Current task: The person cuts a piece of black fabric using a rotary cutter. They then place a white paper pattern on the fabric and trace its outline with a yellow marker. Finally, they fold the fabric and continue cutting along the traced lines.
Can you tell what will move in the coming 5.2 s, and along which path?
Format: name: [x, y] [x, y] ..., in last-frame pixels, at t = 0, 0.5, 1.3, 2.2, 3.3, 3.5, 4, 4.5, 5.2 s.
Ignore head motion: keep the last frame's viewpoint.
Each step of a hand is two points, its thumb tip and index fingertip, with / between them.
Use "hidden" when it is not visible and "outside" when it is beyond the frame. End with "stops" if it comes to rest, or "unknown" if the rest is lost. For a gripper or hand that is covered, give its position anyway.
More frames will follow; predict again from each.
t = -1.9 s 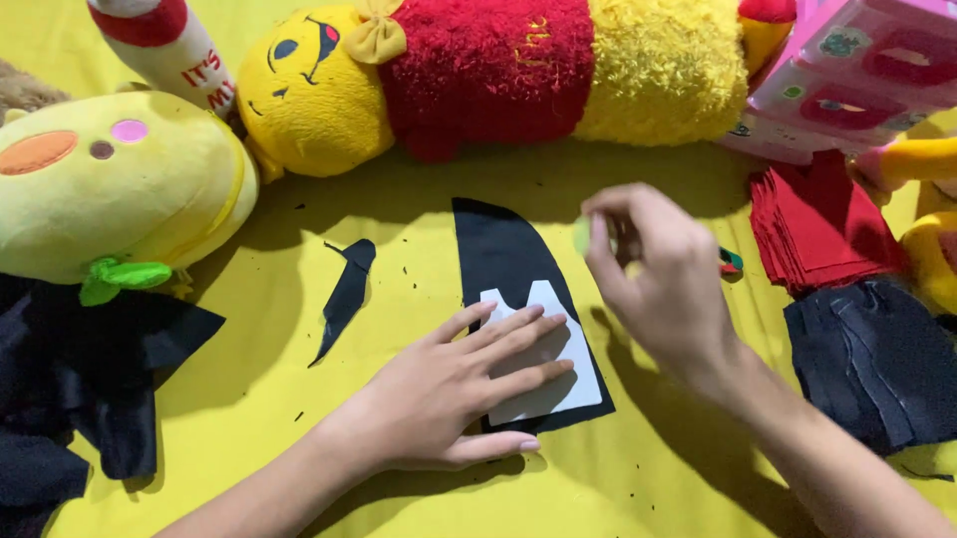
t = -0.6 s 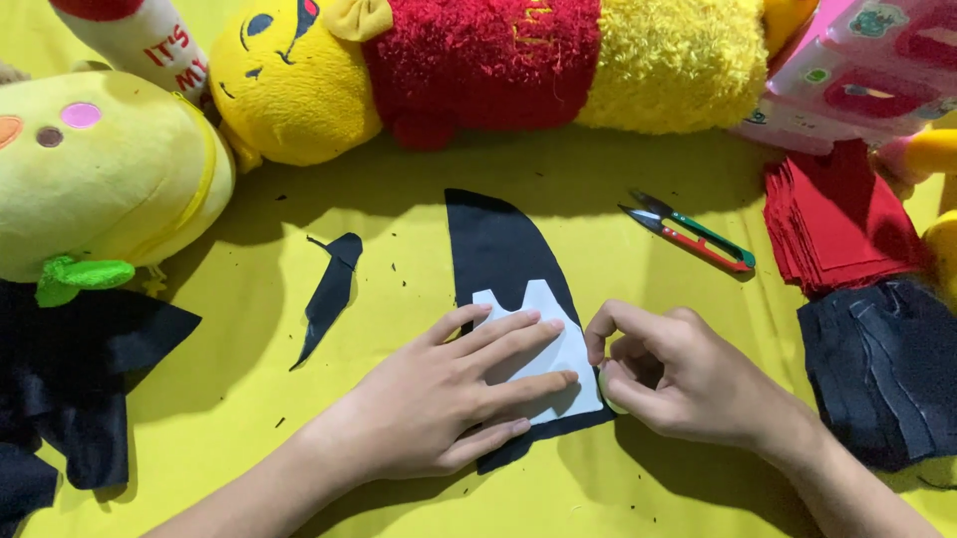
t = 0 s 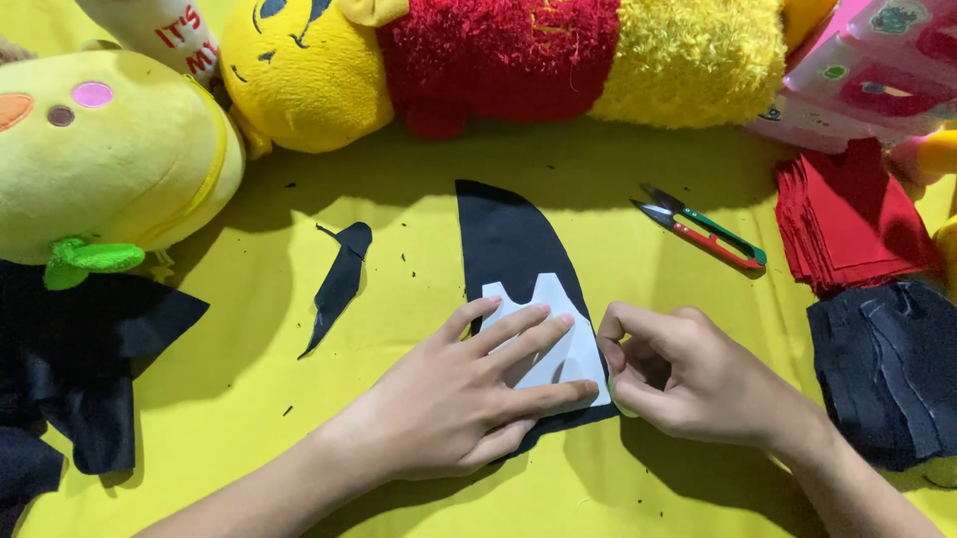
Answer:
round yellow-green tailor's chalk: hidden hidden [619, 295] [593, 308] [557, 259] [560, 262] [529, 269] [532, 273] [533, 301]
right hand: [621, 380]/[627, 378] [608, 367]/[615, 366] [608, 297]/[618, 304] [588, 307]/[596, 313] [565, 262]/[558, 256] [564, 265]/[561, 261] [543, 274]/[532, 259] [546, 280]/[534, 265] [581, 332]/[532, 302]

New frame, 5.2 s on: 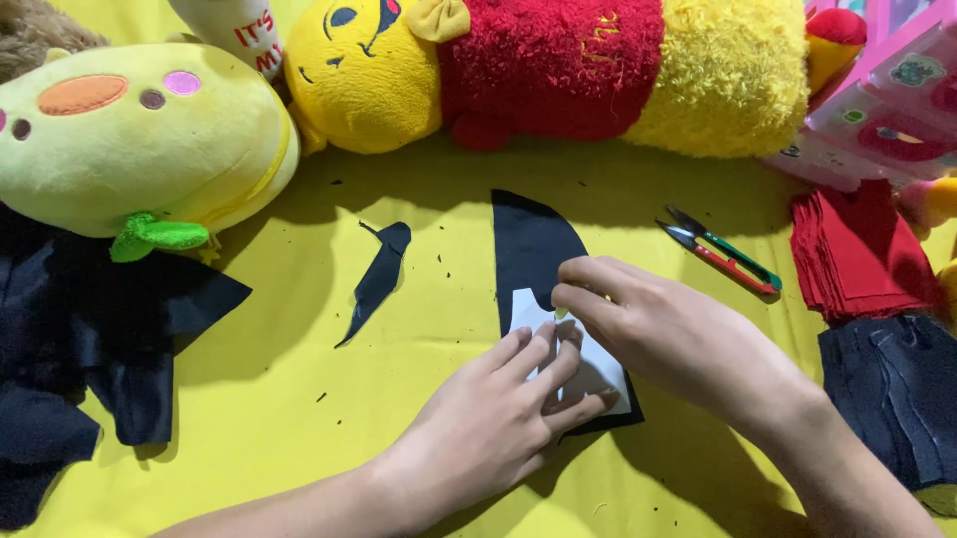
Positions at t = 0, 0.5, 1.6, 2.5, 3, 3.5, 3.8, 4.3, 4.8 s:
round yellow-green tailor's chalk: [562, 311] [543, 299] [583, 291] [520, 280] [571, 278] [594, 296] [594, 300] [592, 298] [612, 293]
left hand: [558, 448]/[610, 394] [558, 434]/[601, 393] [561, 433]/[602, 372] [571, 428]/[603, 365] [574, 429]/[600, 366] [586, 455]/[600, 367] [573, 448]/[596, 364] [588, 440]/[589, 368] [613, 452]/[599, 370]
right hand: [607, 344]/[563, 311] [550, 312]/[545, 300] [586, 287]/[582, 280] [524, 283]/[520, 279] [584, 284]/[583, 269] [603, 309]/[605, 287] [602, 315]/[601, 291] [600, 312]/[600, 290] [617, 292]/[617, 281]

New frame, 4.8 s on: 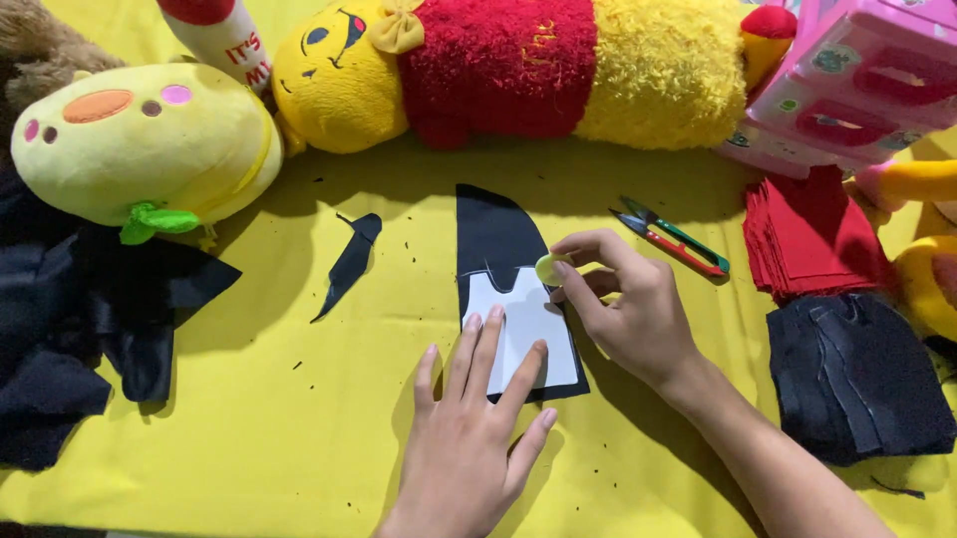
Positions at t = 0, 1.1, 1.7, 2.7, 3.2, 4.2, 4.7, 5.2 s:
round yellow-green tailor's chalk: [550, 271] [543, 274] [544, 273] [460, 265] hidden hidden hidden [557, 317]
left hand: [553, 416]/[543, 342] [560, 413]/[545, 339] [563, 415]/[548, 341] [574, 422]/[553, 351] [571, 429]/[551, 365] [568, 426]/[547, 351] [573, 425]/[554, 376] [556, 419]/[543, 341]
right hand: [553, 269]/[556, 260] [546, 274]/[549, 263] [546, 272]/[551, 261] [510, 303]/[485, 292] [478, 326]/[490, 326] [510, 318]/[462, 304] [425, 336]/[427, 339] [573, 327]/[558, 311]

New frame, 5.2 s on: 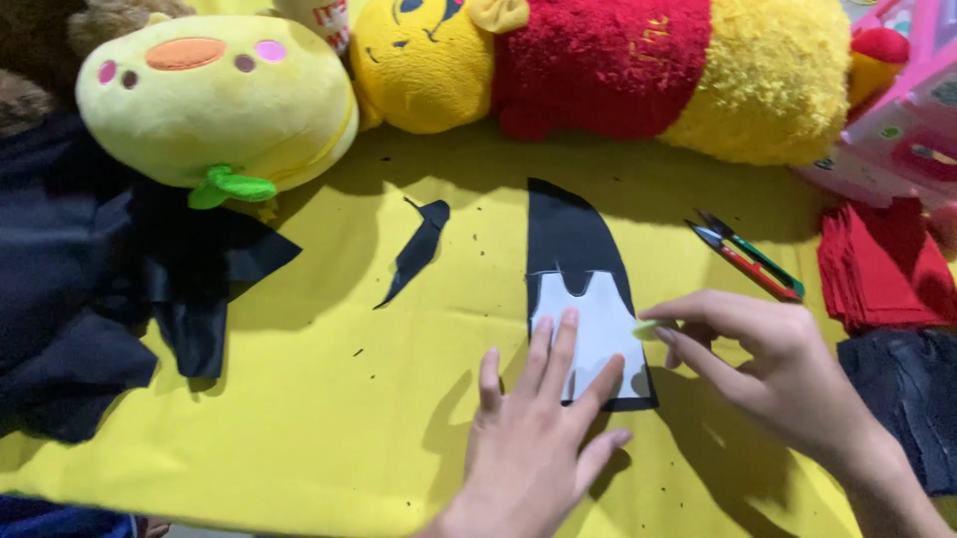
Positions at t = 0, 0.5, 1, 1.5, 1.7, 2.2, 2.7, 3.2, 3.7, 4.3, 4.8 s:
round yellow-green tailor's chalk: [646, 329] [699, 347] [683, 328] [680, 330] [675, 330] [670, 333] [664, 351] [663, 363] [662, 381] hidden hidden
left hand: [628, 433]/[622, 351] [594, 378]/[621, 356] [596, 380]/[631, 339] [602, 382]/[634, 336] [602, 379]/[637, 335] [601, 381]/[637, 339] [599, 375]/[633, 341] [596, 370]/[633, 341] [594, 365]/[634, 341] [595, 366]/[626, 346] [588, 369]/[622, 346]
right hand: [665, 341]/[647, 322] [707, 356]/[699, 340] [683, 327]/[676, 318] [680, 328]/[674, 320] [680, 329]/[671, 320] [675, 333]/[668, 325] [676, 351]/[662, 341] [665, 367]/[658, 352] [670, 389]/[662, 374] [658, 409]/[644, 391] [563, 421]/[535, 392]

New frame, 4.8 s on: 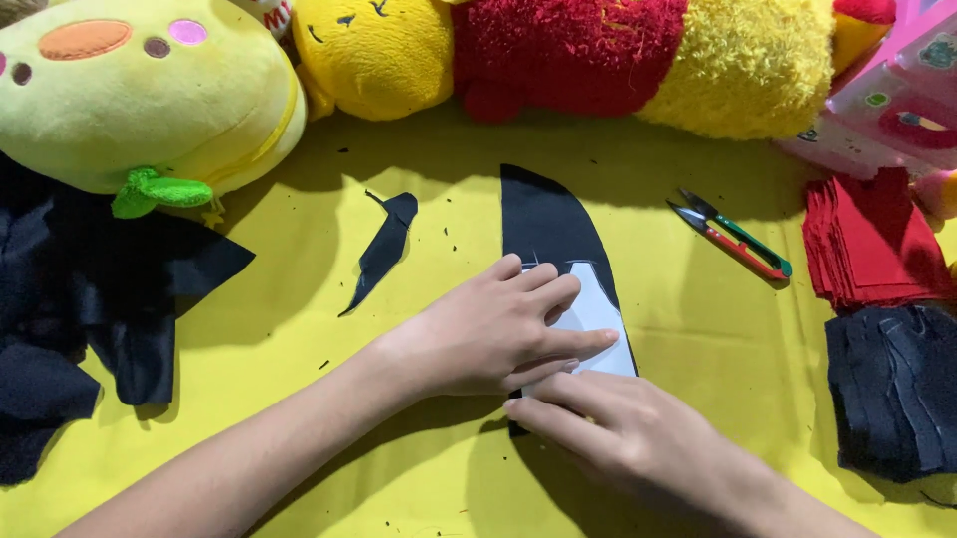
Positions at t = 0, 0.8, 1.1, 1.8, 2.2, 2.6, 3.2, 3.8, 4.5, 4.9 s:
round yellow-green tailor's chalk: hidden [618, 384] [624, 372] [617, 357] [537, 414] [533, 417] [535, 360] [538, 295] [661, 305] [661, 305]
white paper vest pattern: [583, 329] [583, 329] [583, 329] [583, 329] [583, 329] [583, 329] [583, 329] [583, 329] [571, 324] [551, 341]
left hand: [572, 368]/[607, 341] [548, 357]/[577, 362] [615, 459]/[594, 376] [668, 479]/[625, 389] [682, 487]/[622, 400] [686, 495]/[626, 404] [680, 492]/[634, 387] [705, 480]/[619, 386] [569, 302]/[577, 238] [567, 290]/[585, 256]
right hand: [548, 426]/[516, 399] [632, 398]/[632, 382] [640, 389]/[632, 368] [624, 374]/[616, 361] [551, 424]/[527, 419] [533, 429]/[532, 424] [516, 437]/[523, 423] [527, 323]/[527, 302] [603, 324]/[613, 262] [582, 352]/[592, 286]

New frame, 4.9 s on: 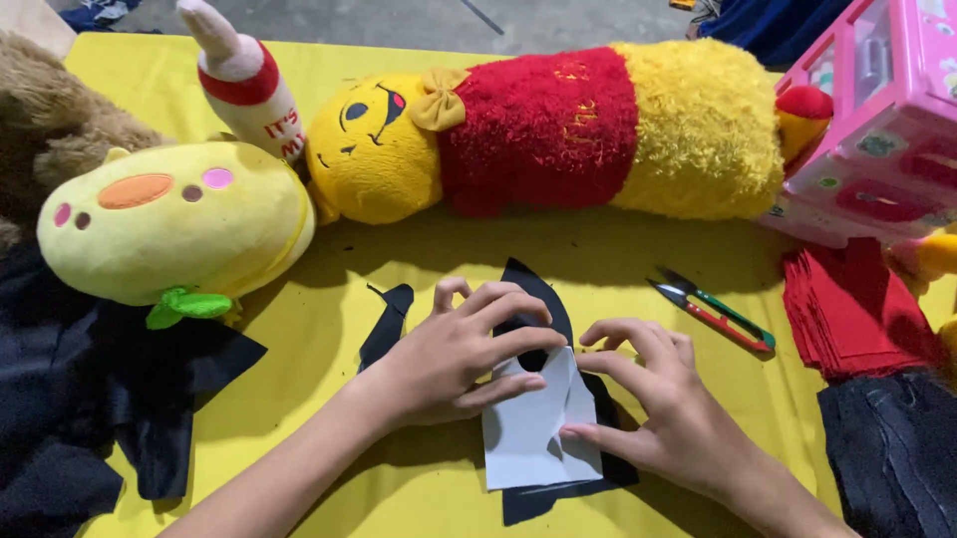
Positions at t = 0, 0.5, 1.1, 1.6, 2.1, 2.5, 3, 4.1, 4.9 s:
round yellow-green tailor's chalk: [643, 384] [643, 384] [644, 376] [638, 350] [621, 316] stops
white paper vest pattern: [540, 423] [630, 314] [615, 298] stops
black fabric piece with curved edge: [541, 336] [557, 405] [531, 382] [521, 378] [499, 340] [504, 312] [559, 348] [550, 387] [526, 393]
red and green thread snips: [716, 314] [716, 314] [716, 314] [716, 314] [690, 302] [707, 297] [694, 346] [669, 381] [658, 395]
left hand: [542, 381]/[559, 346] [541, 386]/[545, 330] [500, 331]/[517, 297] [510, 326]/[483, 311] [464, 323]/[508, 291] [495, 344]/[500, 252] [551, 435]/[525, 275] [535, 409]/[520, 265] [532, 360]/[509, 270]
right hand: [566, 436]/[572, 371] [666, 316]/[670, 289] [622, 399]/[655, 365] [637, 360]/[651, 311] [696, 324]/[701, 290] [711, 307]/[704, 315] [617, 347]/[666, 379] [596, 397]/[646, 409] [587, 408]/[635, 419]

